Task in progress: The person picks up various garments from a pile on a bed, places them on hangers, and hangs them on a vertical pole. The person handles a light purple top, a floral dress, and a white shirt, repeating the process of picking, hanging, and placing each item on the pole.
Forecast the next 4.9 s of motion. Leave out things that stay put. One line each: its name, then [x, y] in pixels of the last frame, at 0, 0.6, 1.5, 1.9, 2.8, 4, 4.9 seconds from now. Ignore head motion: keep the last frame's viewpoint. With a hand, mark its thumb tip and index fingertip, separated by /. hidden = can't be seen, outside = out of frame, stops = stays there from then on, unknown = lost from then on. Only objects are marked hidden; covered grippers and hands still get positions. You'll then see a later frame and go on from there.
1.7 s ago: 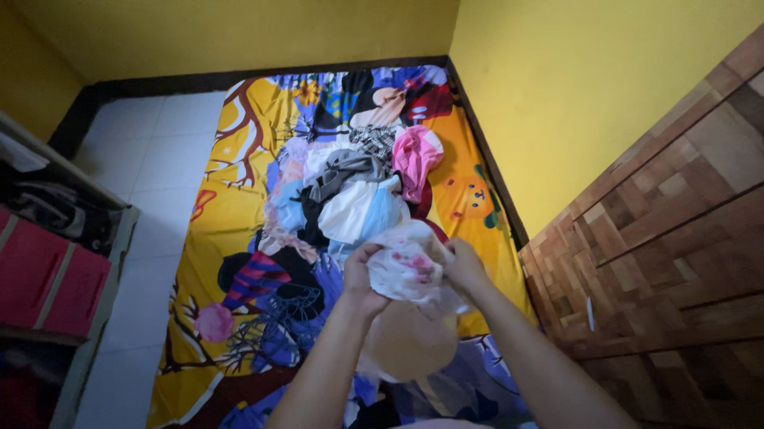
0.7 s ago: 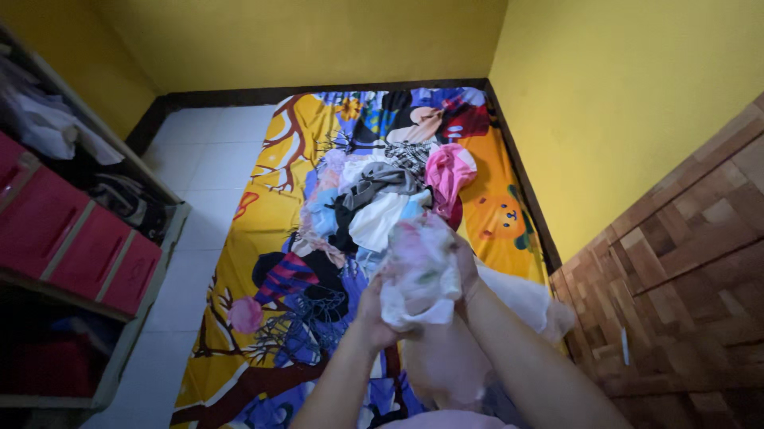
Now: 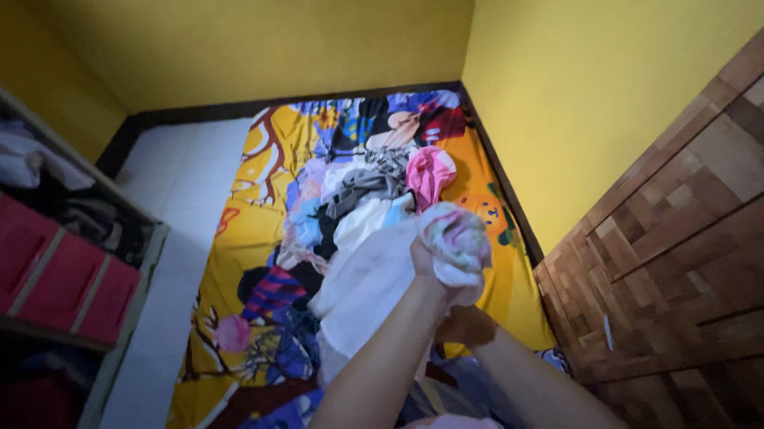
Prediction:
floral dress: [412, 268] [394, 273] [433, 268] [404, 276] [457, 305] [436, 297] [401, 236]
left hand: [371, 228]/[394, 214] [367, 281]/[386, 270] [448, 233]/[468, 221] [370, 275]/[384, 273] [423, 277]/[434, 264] [422, 269]/[435, 265] [419, 261]/[433, 253]
right hand: [420, 293]/[406, 289] [383, 228]/[371, 213] [420, 290]/[406, 283] [421, 239]/[409, 224] [481, 209]/[478, 200] [478, 208]/[471, 206] [454, 193]/[454, 188]

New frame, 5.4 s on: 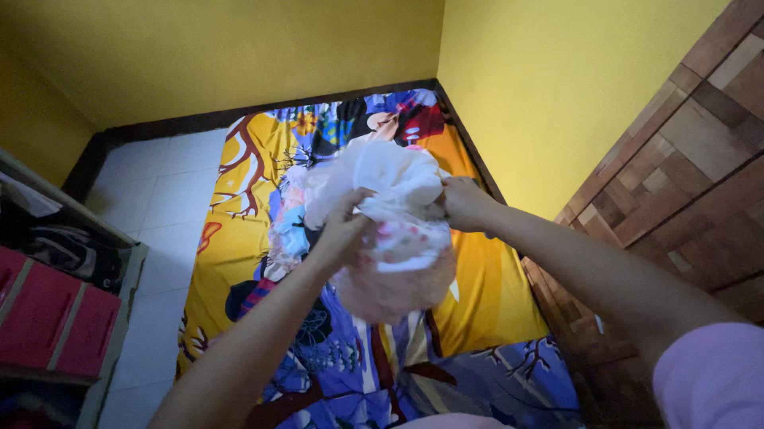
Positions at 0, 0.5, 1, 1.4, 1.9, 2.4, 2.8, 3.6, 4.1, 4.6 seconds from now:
floral dress: [392, 226] [398, 293] [408, 270] [392, 299] [383, 306] [396, 253] [407, 221] [423, 261] [426, 271] [432, 264]
left hand: [370, 218]/[376, 203] [378, 293]/[385, 271] [369, 262]/[361, 252] [378, 203]/[388, 217] [380, 188]/[406, 193] [353, 175]/[363, 177] [350, 163]/[354, 175] [324, 260]/[329, 246] [395, 183]/[400, 175] [402, 201]/[414, 172]
right hand: [437, 217]/[433, 206] [442, 177]/[436, 181] [435, 169]/[446, 171] [430, 170]/[430, 165] [380, 220]/[371, 231] [422, 119]/[419, 100] [486, 96]/[478, 76] [428, 142]/[428, 140] [414, 203]/[410, 181] [435, 184]/[423, 164]

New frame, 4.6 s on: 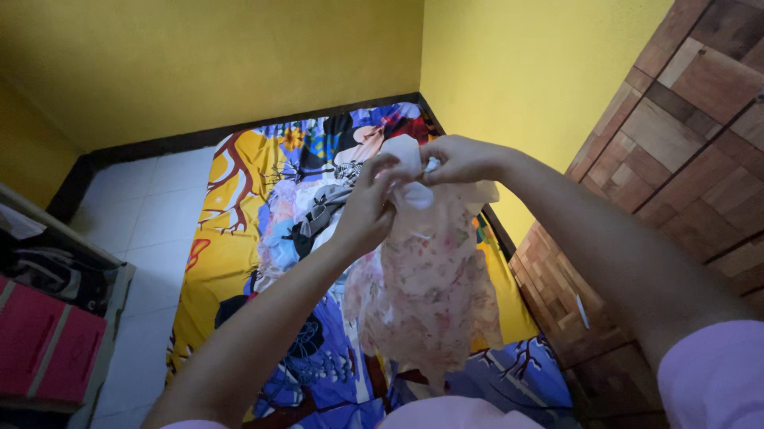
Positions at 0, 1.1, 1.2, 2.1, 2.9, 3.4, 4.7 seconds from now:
floral dress: [424, 262] [391, 287] [386, 289] [420, 245] [389, 291] [353, 308] [344, 377]
left hand: [391, 202]/[402, 174] [385, 154]/[405, 163] [387, 166]/[400, 172] [377, 187]/[366, 181] [358, 191]/[360, 183] [277, 260]/[280, 249] [314, 371]/[314, 371]
right hand: [423, 185]/[410, 168] [394, 214]/[378, 212] [397, 201]/[384, 197] [425, 126]/[417, 113] [373, 223]/[371, 196] [378, 291]/[373, 289] [300, 343]/[289, 341]

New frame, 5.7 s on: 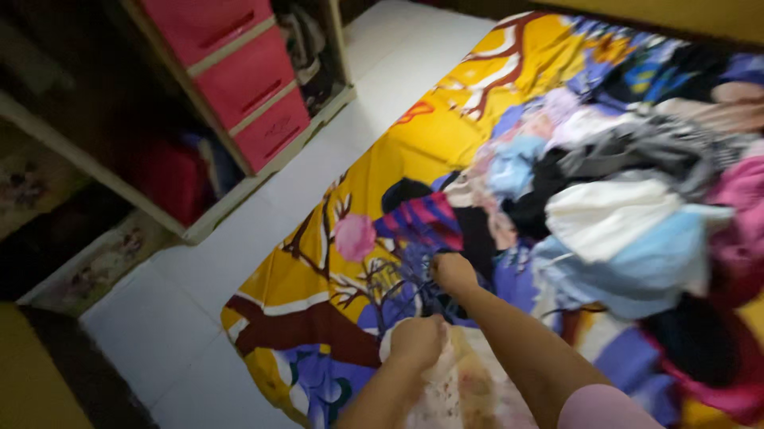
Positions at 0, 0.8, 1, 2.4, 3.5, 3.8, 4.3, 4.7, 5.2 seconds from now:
floral dress: [460, 381] outside outside hidden hidden hidden hidden hidden hidden
dark blue hanger: [430, 272] outside hidden hidden hidden hidden hidden hidden hidden
left hand: [440, 331]/[437, 332] outside outside unknown
right hand: [435, 270]/[437, 271] outside unknown

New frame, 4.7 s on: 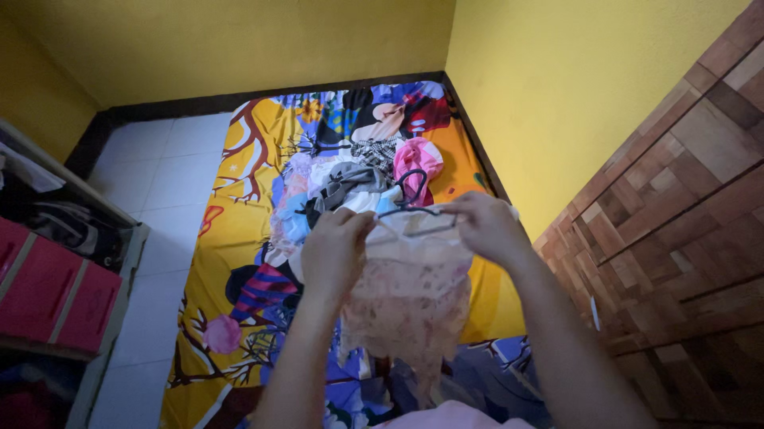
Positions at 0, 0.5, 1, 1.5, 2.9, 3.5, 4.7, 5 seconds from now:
floral dress: [406, 298] [405, 302] [429, 309] [418, 296] [390, 294] [395, 300] [606, 344] outside
dark blue hanger: [409, 217] [414, 219] [423, 212] [412, 217] [390, 214] [411, 205] [747, 301] outside
left hand: [371, 225]/[371, 217] [364, 236]/[366, 219] [372, 226]/[372, 218] [403, 215]/[399, 211] [383, 217]/[381, 209] [349, 217]/[348, 205] outside outside
right hand: [464, 218]/[446, 209] [458, 214]/[458, 211] [475, 209]/[475, 202] [455, 229]/[452, 212] [435, 229]/[437, 212] [442, 209]/[436, 199] outside outside

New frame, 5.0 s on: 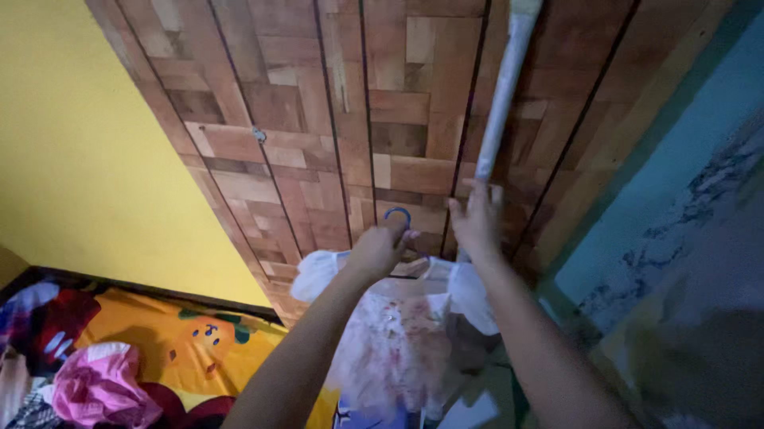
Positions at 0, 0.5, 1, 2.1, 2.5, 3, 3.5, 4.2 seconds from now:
floral dress: [394, 334] [386, 327] [228, 405] outside outside hidden hidden hidden
dark blue hanger: [400, 253] [379, 246] [157, 349] hidden hidden hidden hidden hidden
long gray pole: [489, 149] [466, 156] [259, 284] outside outside hidden hidden hidden
left hand: [414, 234]/[402, 235] [382, 235]/[384, 228] [152, 327]/[148, 329] unknown
right hand: [452, 203]/[470, 183] [450, 173]/[470, 167] [239, 262]/[234, 254] outside unknown

